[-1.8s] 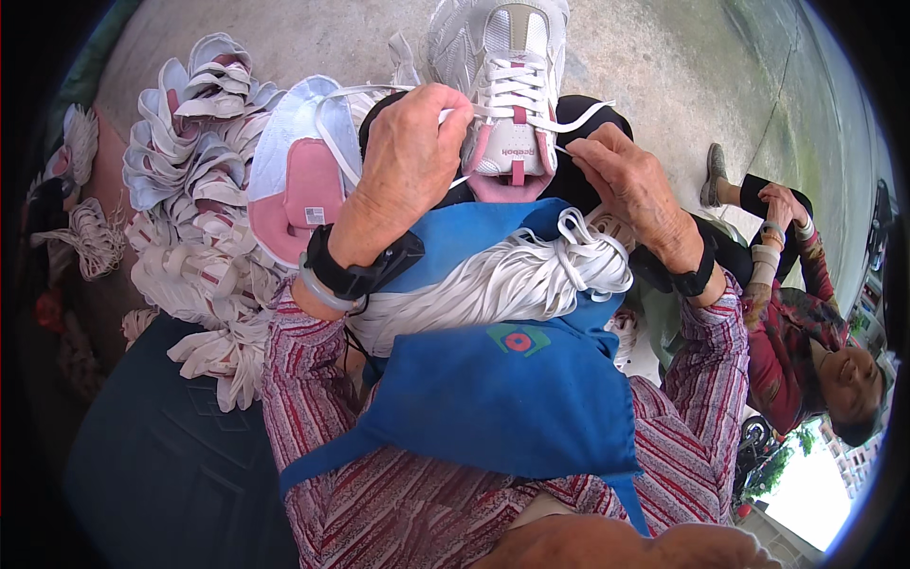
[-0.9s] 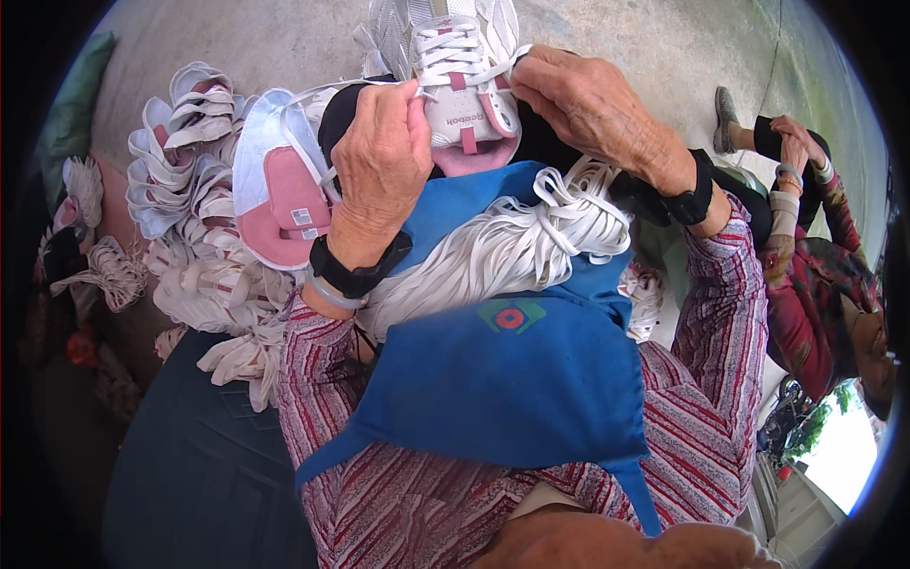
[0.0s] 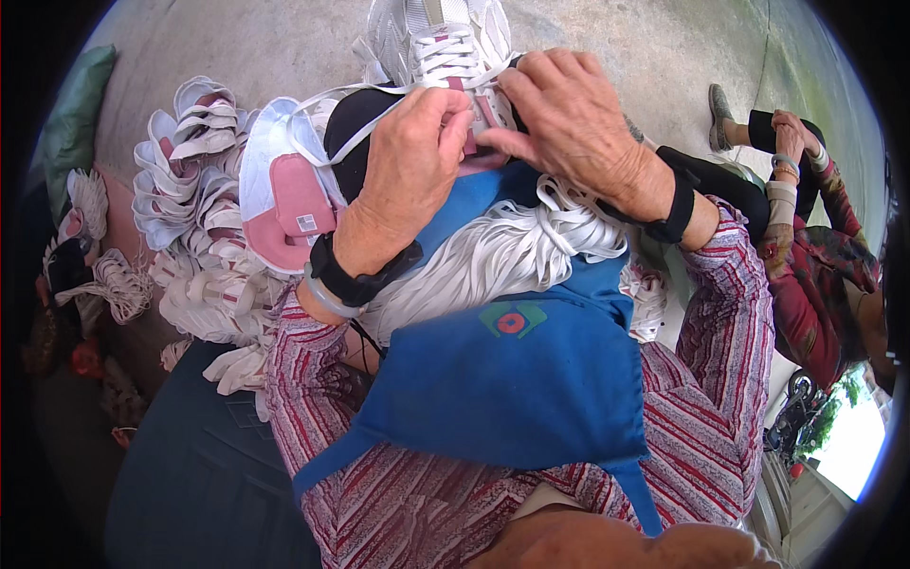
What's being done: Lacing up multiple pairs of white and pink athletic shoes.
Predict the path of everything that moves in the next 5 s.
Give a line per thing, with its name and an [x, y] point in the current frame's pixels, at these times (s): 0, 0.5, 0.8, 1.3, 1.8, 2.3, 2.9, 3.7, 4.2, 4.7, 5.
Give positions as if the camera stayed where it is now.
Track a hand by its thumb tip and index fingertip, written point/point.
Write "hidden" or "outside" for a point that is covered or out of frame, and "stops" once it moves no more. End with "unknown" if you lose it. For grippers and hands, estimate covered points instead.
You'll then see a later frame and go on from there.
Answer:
white and pink shoe upper: [452, 71] [454, 56] [462, 68] [437, 84] stops
white shoelace: [448, 64] [445, 49] [448, 74] [429, 118] [449, 75] [445, 86] [460, 79] [455, 84] [453, 86] [466, 81] [473, 75]
left hand: [469, 118]/[465, 108] [479, 93]/[471, 73] [526, 255]/[519, 247] [490, 79]/[532, 95] [420, 186]/[411, 157] [512, 280]/[514, 298] [122, 318]/[125, 318] [400, 148]/[407, 129] [407, 121]/[405, 110] [410, 102]/[413, 100] [421, 101]/[420, 95]
right hand: [498, 120]/[525, 90] [509, 111]/[509, 89] [505, 177]/[477, 139] [778, 540]/[757, 492] [591, 254]/[553, 214] [497, 156]/[478, 183] [597, 45]/[588, 53] [516, 107]/[515, 99] [558, 75]/[557, 60] [587, 121]/[591, 116] [571, 150]/[555, 132]

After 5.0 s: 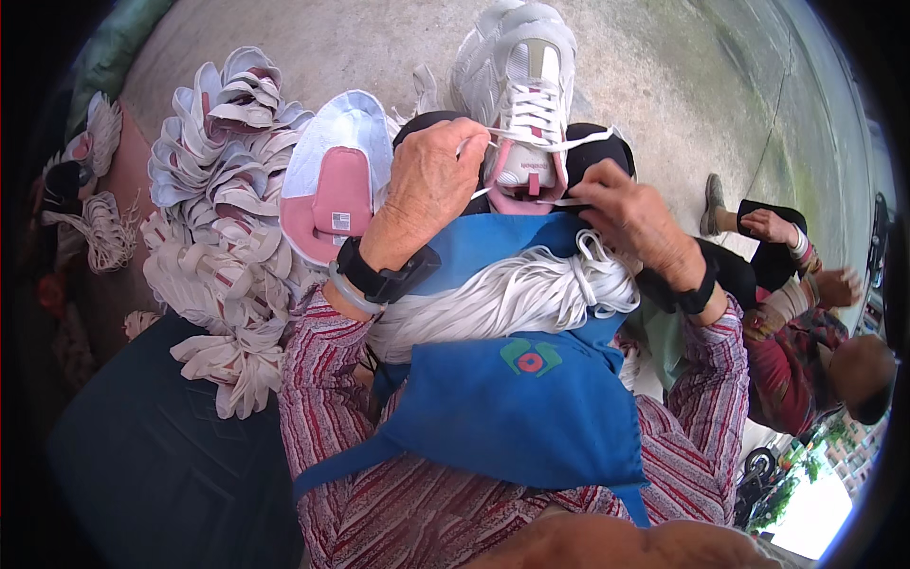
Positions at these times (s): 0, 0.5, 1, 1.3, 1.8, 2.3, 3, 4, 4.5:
white and pink shoe upper: [532, 121] [533, 125] [532, 126] [527, 125] [525, 112] [523, 111] [527, 115] [528, 124] [521, 97]
white shoelace: [532, 128] [537, 134] [519, 130] [511, 124] [510, 111] [513, 107] [519, 108] [553, 136] [618, 109]
left hand: [486, 138]/[482, 132] [490, 142]/[486, 141] [489, 169]/[481, 140] [472, 151]/[474, 138] [474, 139]/[482, 126] [479, 141]/[494, 124] [493, 145]/[505, 134] [506, 124]/[497, 108] [516, 133]/[504, 111]
right hand: [595, 212]/[586, 194] [594, 193]/[590, 186] [571, 152]/[568, 146] [563, 156]/[570, 152] [539, 143]/[551, 138] [540, 163]/[556, 151] [554, 164]/[552, 142] [631, 172]/[601, 191] [699, 218]/[678, 224]

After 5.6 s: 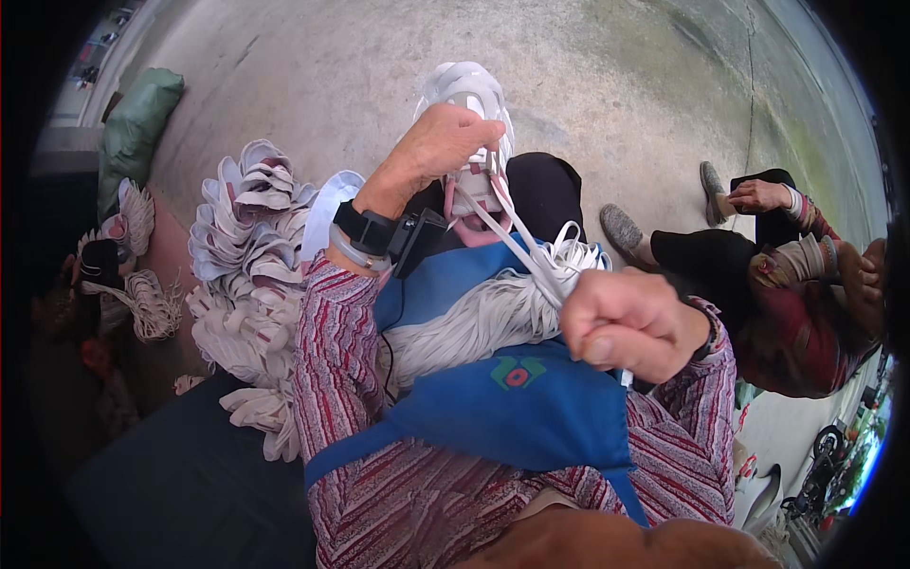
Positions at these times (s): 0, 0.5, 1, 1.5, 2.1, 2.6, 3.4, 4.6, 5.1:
white and pink shoe upper: [475, 154] [482, 163] [480, 173] [480, 173] [480, 173] [480, 173] [480, 173] [484, 177] [491, 171]
white shoelace: [492, 168] [489, 176] [470, 179] [472, 181] [477, 158] [482, 164] [478, 164] [481, 163] [488, 159]
left hand: [500, 129]/[488, 148] [454, 199]/[454, 206] [482, 256]/[488, 239] [527, 295]/[541, 306] [369, 105]/[403, 94] [300, 158]/[329, 147] [434, 199]/[440, 196] [451, 190]/[445, 185] [469, 187]/[458, 181]
right hand: [592, 340]/[584, 341] [454, 392]/[458, 376] [474, 351]/[452, 342] [494, 221]/[473, 234] [546, 118]/[535, 122] [547, 212]/[540, 204] [552, 203]/[544, 192] [527, 212]/[532, 192] [539, 201]/[542, 191]

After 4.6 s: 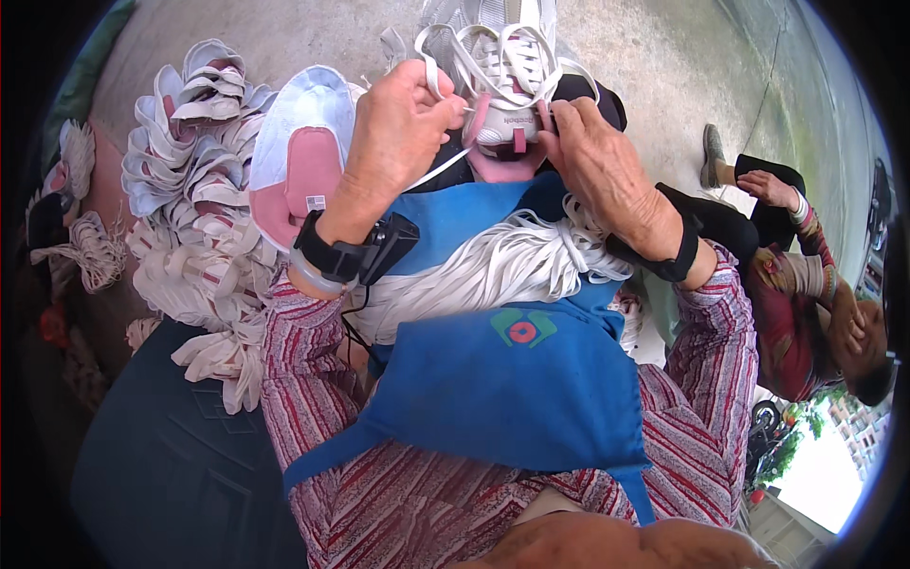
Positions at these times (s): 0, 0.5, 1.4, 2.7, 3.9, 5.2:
white and pink shoe upper: [509, 88] [521, 84] [510, 81] [517, 27] stops
white and pink shoe upper: [303, 156] [303, 156] [303, 156] [303, 156] [483, 68] [486, 61]
left hand: [459, 97]/[449, 90] [480, 97]/[466, 88] [478, 132]/[457, 115] [478, 154]/[476, 144] [224, 198]/[248, 181] [462, 139]/[498, 74]
right hand: [549, 139]/[559, 116] [563, 128]/[567, 117] [567, 42]/[572, 30] [549, 50]/[562, 29] [517, 87]/[521, 40] [530, 101]/[519, 52]

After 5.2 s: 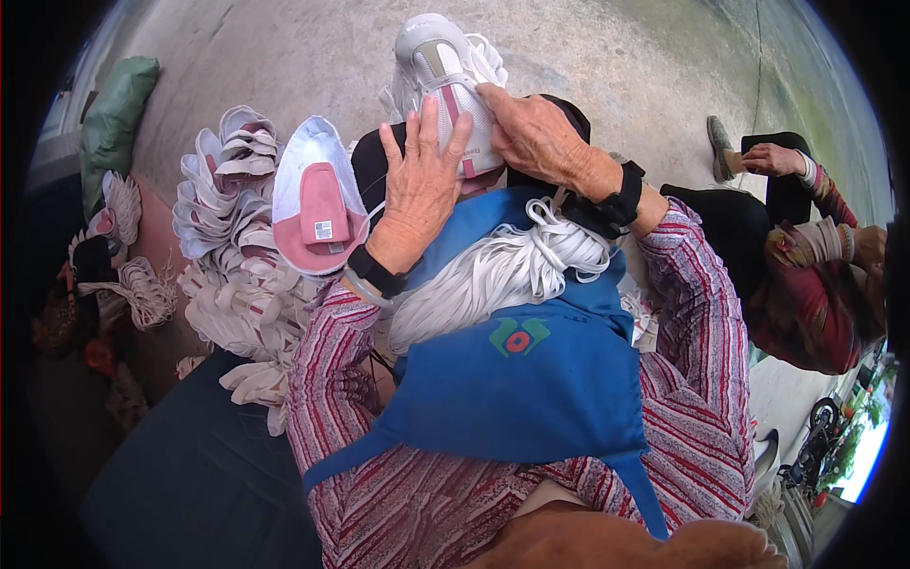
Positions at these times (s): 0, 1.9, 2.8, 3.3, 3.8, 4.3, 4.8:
white shoelace: hidden [698, 123] [493, 79] [383, 132] [424, 134] [432, 133] [432, 119]
left hand: [459, 174]/[470, 112] [574, 188]/[550, 119] [195, 114]/[215, 117] [281, 155]/[260, 128] [393, 147]/[390, 151] [461, 125]/[456, 100] [421, 120]/[448, 134]

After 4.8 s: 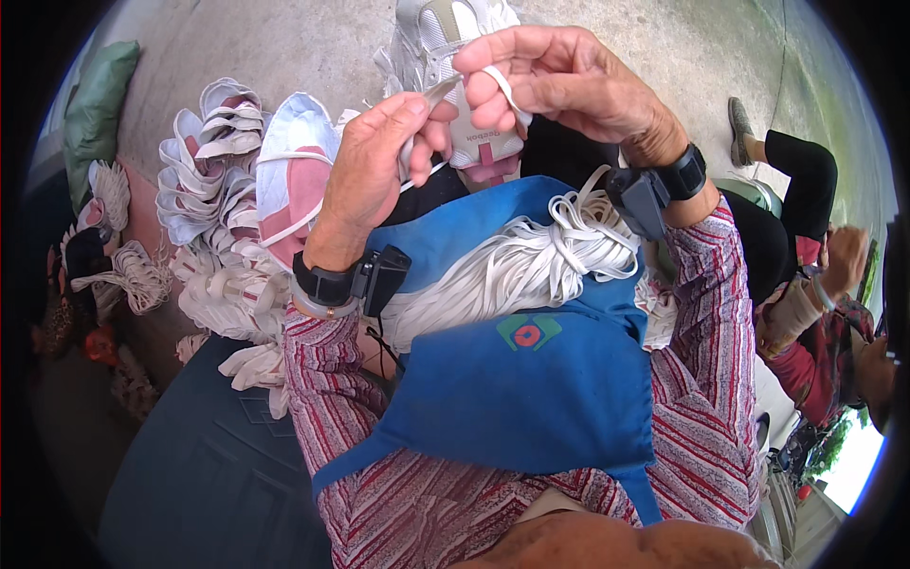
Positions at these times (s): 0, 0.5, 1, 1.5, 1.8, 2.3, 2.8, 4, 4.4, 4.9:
white and pink shoe upper: [466, 100] [466, 100] [466, 100] [466, 100] [466, 100] [466, 100] [455, 49] [455, 67] stops
white shoelace: [434, 97] [418, 82] [424, 122] [420, 101] [440, 137] [294, 292] [441, 142] [422, 28] stops
left hand: [421, 96]/[453, 111] [398, 132]/[403, 99] [394, 124]/[394, 106] [373, 126]/[388, 116] [413, 143]/[424, 130] [97, 407]/[84, 405] [422, 144]/[426, 139] [397, 109]/[394, 111] [439, 77]/[423, 82] [442, 81]/[423, 91]
right hand: [517, 89]/[461, 61] [492, 10]/[462, 20] [508, 2]/[475, 23] outside [520, 13]/[488, 31] unknown

